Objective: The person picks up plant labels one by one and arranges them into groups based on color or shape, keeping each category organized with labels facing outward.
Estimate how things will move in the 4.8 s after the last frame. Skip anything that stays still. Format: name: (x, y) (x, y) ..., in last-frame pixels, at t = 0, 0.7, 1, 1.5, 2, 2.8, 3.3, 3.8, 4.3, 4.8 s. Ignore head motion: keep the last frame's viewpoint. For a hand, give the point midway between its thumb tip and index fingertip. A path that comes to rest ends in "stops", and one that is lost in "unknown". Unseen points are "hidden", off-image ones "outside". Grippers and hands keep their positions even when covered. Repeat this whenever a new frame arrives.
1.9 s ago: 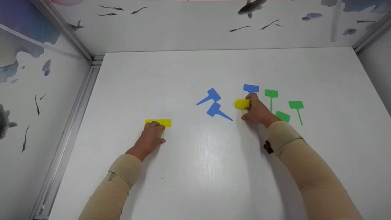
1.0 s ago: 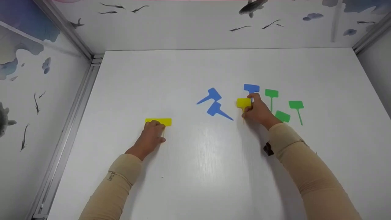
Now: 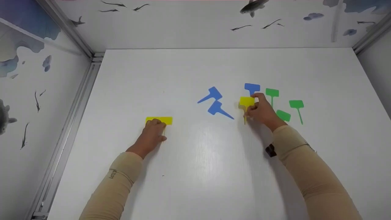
yellow plant label: (247, 103) (240, 104) (233, 105) (223, 108) (213, 111) (198, 115) (192, 117) (188, 118) (184, 118) (180, 119)
right hand: (252, 105) (244, 107) (237, 108) (227, 111) (217, 113) (203, 118) (196, 119) (192, 120) (189, 120) (186, 120)

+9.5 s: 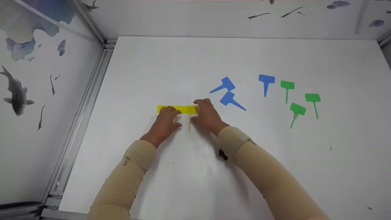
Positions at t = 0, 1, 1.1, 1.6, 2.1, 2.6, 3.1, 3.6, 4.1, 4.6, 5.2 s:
left hand: (185, 119) (193, 122) stops
right hand: (196, 111) (210, 113) (212, 113) (225, 113) (233, 108) (238, 105) (239, 101) (240, 99) (241, 99) (238, 100) (235, 101)

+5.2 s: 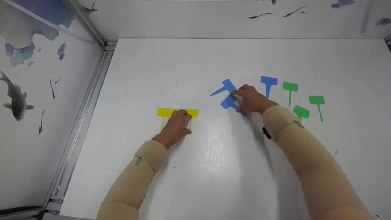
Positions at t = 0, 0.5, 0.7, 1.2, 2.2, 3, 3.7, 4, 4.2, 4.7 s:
blue plant label: (229, 102) (229, 102) (229, 102) (230, 102) (233, 100) (236, 102) (239, 104) (238, 104) stops
right hand: (236, 103) (236, 103) (236, 104) (237, 103) (238, 101) (242, 101) (244, 103) stops

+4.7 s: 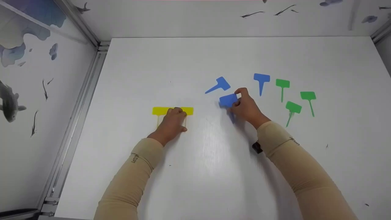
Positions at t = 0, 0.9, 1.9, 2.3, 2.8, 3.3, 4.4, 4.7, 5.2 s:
blue plant label: (229, 101) (222, 104) (216, 107) (213, 108) (207, 110) (204, 111) stops
right hand: (235, 102) (228, 104) (222, 107) (219, 108) (213, 110) (210, 110) (209, 111) stops

